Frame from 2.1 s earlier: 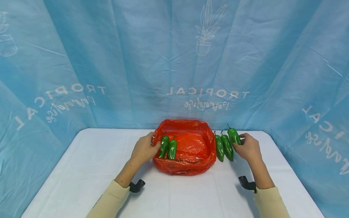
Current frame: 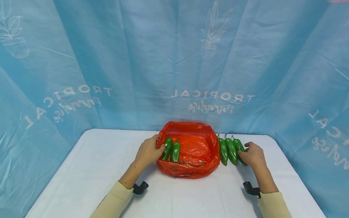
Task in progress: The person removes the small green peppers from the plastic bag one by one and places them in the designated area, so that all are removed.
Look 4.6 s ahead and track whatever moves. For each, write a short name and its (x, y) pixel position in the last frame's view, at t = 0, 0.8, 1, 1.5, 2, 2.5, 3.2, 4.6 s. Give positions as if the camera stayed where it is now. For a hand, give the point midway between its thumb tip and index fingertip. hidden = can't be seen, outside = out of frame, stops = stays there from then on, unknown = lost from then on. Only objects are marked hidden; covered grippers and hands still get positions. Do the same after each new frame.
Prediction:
right hand: (239, 148) (233, 143) (230, 143) (219, 142) (207, 140) (196, 141) (183, 144) (173, 150)

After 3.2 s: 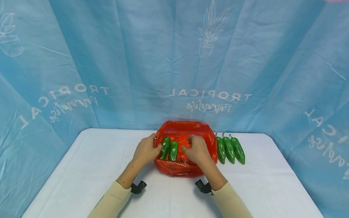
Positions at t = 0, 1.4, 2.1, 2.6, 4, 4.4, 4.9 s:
small green pepper: (173, 151) (175, 151) (176, 151) (178, 149) (190, 138) (195, 139) (202, 141)
right hand: (181, 143) (171, 149) (173, 151) (174, 149) (186, 133) (191, 133) (198, 135)

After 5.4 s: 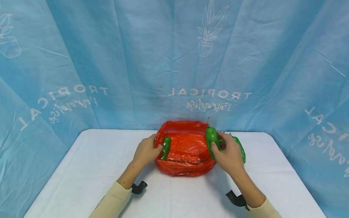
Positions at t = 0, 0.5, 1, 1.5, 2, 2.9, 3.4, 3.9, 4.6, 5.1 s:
small green pepper: (213, 142) (224, 143) (232, 142) (240, 142) (246, 142) (248, 146) stops
right hand: (210, 137) (221, 139) (229, 138) (237, 138) (243, 140) (246, 144) (246, 144) (245, 144) (236, 137) (223, 138)

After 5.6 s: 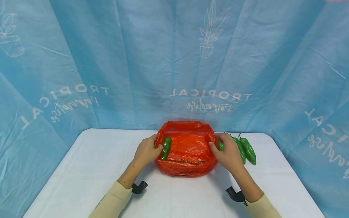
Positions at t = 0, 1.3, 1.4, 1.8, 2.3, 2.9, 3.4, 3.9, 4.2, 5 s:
small green pepper: (167, 148) (167, 148) (167, 148) (167, 148) (166, 148) (166, 147) (167, 146) (168, 146) (171, 145) (181, 140)
right hand: (208, 140) (179, 142) (177, 142) (170, 143) (165, 146) (163, 148) (164, 150) (165, 151) (169, 150) (177, 143)

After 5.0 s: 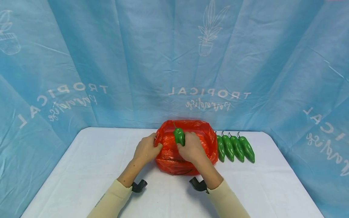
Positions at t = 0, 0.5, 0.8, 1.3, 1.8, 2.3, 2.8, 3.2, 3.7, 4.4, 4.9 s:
small green pepper: (180, 139) (188, 138) (196, 137) (209, 139) (221, 140) (234, 141) (245, 140) (251, 141) (256, 142) (257, 146) (255, 146)
right hand: (176, 141) (184, 137) (192, 135) (205, 137) (217, 138) (230, 140) (241, 139) (248, 140) (254, 142) (254, 145) (253, 145)

